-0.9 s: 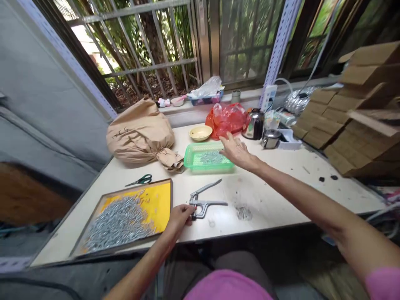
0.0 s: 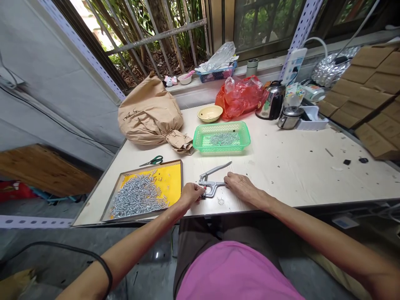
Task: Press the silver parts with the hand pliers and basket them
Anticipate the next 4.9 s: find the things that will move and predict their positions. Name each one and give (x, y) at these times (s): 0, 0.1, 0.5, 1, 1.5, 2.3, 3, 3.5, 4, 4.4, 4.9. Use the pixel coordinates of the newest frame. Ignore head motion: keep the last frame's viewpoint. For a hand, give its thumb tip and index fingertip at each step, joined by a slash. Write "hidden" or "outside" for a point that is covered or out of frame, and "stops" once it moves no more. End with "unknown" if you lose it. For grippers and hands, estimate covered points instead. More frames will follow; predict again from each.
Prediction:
silver hand pliers: (212, 183) (211, 183) (211, 184) (211, 185) (212, 186) (212, 192) (218, 185) (220, 186) (214, 184) (210, 190) (207, 189)
small silver metal part: (204, 191) (204, 191) (204, 192) (204, 194) (205, 195) (205, 200) hidden hidden hidden hidden hidden
left hand: (207, 190)/(203, 196) (208, 190)/(203, 196) (211, 191)/(204, 195) (209, 193)/(203, 197) (206, 195)/(204, 198) (207, 199)/(203, 202) (222, 196)/(223, 180) (227, 190)/(222, 187) (224, 194)/(225, 185) (239, 212)/(239, 201) (173, 206)/(176, 205)
right hand: (228, 183)/(228, 186) (228, 183)/(228, 186) (228, 184)/(227, 187) (220, 166)/(218, 169) (222, 166)/(223, 169) (228, 198)/(221, 174) (226, 193)/(219, 175) (226, 189)/(228, 186) (227, 186)/(228, 181) (228, 171)/(229, 172) (203, 201)/(201, 207)

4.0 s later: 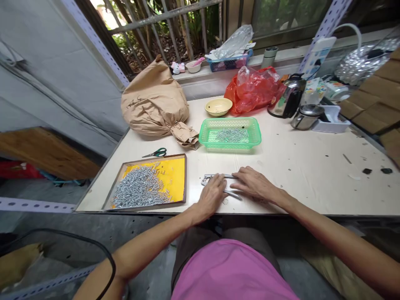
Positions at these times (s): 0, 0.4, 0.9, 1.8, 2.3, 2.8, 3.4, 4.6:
silver hand pliers: (219, 182) (214, 188) (213, 186) (214, 189) (217, 188) (216, 187) (217, 188) (223, 184)
small silver metal part: hidden hidden hidden (163, 189) (205, 193) (208, 196) (208, 196) hidden
left hand: (229, 193)/(230, 184) (244, 214)/(244, 202) (175, 202)/(179, 201) (165, 190)/(167, 191) (205, 192)/(206, 195) (210, 194)/(207, 199) (212, 194)/(207, 200) (227, 195)/(227, 181)
right hand: (232, 186)/(234, 180) (234, 170)/(235, 171) (206, 199)/(204, 205) (220, 185)/(220, 184) (227, 193)/(227, 194) (227, 192)/(227, 193) (229, 196)/(225, 171) (233, 194)/(233, 182)

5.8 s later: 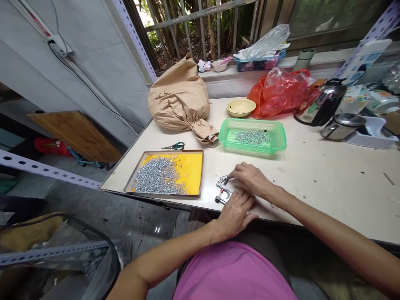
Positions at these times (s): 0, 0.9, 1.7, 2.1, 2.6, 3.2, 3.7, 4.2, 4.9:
silver hand pliers: (227, 188) (226, 190) (231, 185) (230, 185) (231, 185) (230, 184) (229, 183) (234, 181) (237, 181)
small silver metal part: hidden hidden (219, 187) (224, 192) (224, 193) (224, 194) (224, 193) hidden hidden
left hand: (259, 219)/(259, 204) (183, 185)/(184, 188) (223, 188)/(221, 190) (231, 188)/(224, 193) (229, 193)/(224, 197) (228, 193)/(224, 197) (228, 192)/(223, 196) (239, 192)/(240, 176) (243, 184)/(240, 183)
right hand: (236, 179)/(234, 180) (252, 136)/(250, 127) (246, 188)/(246, 190) (247, 188)/(246, 190) (247, 188)/(247, 190) (244, 192)/(239, 165) (244, 188)/(242, 173) (245, 191)/(243, 175) (242, 184)/(245, 183)

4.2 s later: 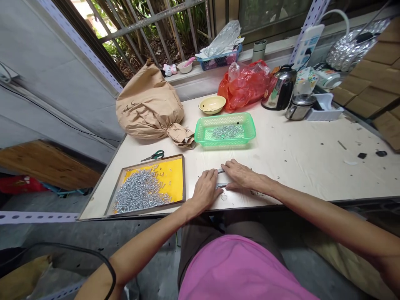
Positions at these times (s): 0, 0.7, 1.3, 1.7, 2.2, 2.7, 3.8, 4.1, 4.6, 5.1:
silver hand pliers: (216, 179) (219, 178) (210, 183) (210, 183) (207, 188) (207, 189) (212, 182) stops
left hand: (221, 190)/(220, 173) (223, 180)/(221, 180) (236, 199)/(236, 190) (236, 204)/(236, 193) (228, 203)/(228, 192) (158, 187)/(159, 188) (207, 185)/(205, 189) (207, 187)/(204, 192) (209, 190)/(204, 195) (214, 193)/(203, 199)
right hand: (227, 186)/(223, 172) (223, 181)/(226, 179) (225, 165)/(225, 167) (202, 192)/(203, 195) (188, 160)/(187, 156) (217, 172)/(213, 170) (224, 183)/(226, 185) (225, 183)/(226, 184) (225, 186)/(223, 180) (225, 191)/(217, 164)

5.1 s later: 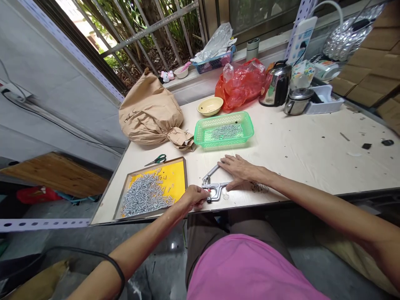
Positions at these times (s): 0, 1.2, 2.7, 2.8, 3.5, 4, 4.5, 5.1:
silver hand pliers: (215, 184) (220, 177) (206, 186) (208, 184) (211, 183) (213, 184) stops
small silver metal part: (209, 194) hidden hidden hidden (219, 124) hidden hidden hidden
small silver metal part: hidden hidden hidden hidden (191, 189) (204, 192) (206, 193) (207, 197)
left hand: (216, 193)/(206, 199) (223, 181)/(222, 179) (171, 190)/(171, 191) (171, 190)/(172, 192) (189, 188)/(189, 189) (207, 189)/(203, 195) (212, 191)/(205, 195) (214, 197)/(205, 201)
right hand: (227, 190)/(218, 165) (227, 179)/(228, 178) (209, 192)/(210, 196) (207, 195)/(209, 198) (218, 135)/(217, 133) (225, 187)/(228, 188) (225, 185)/(228, 187) (225, 190)/(219, 169)

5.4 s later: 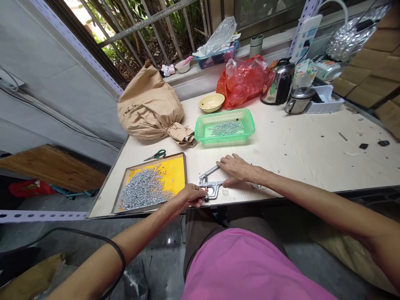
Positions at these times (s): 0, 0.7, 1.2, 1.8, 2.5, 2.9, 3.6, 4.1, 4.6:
silver hand pliers: (212, 183) (218, 179) (218, 176) (209, 181) (206, 175) (208, 174) (208, 171) (207, 176) (210, 176)
small silver metal part: (206, 194) hidden hidden hidden hidden hidden hidden (196, 172) hidden
small silver metal part: hidden hidden hidden hidden hidden hidden hidden (167, 182) (200, 182)
left hand: (211, 193)/(205, 197) (223, 185)/(221, 176) (223, 179)/(219, 177) (235, 195)/(231, 182) (163, 193)/(166, 190) (154, 187)/(157, 187) (163, 184)/(164, 188) (167, 180)/(167, 183) (200, 182)/(200, 185)
right hand: (224, 186)/(219, 168) (225, 184)/(225, 177) (221, 178)/(224, 175) (217, 163)/(218, 163) (208, 186)/(204, 188) (206, 181)/(206, 185) (206, 179)/(205, 181) (199, 167)/(199, 168) (222, 178)/(221, 176)

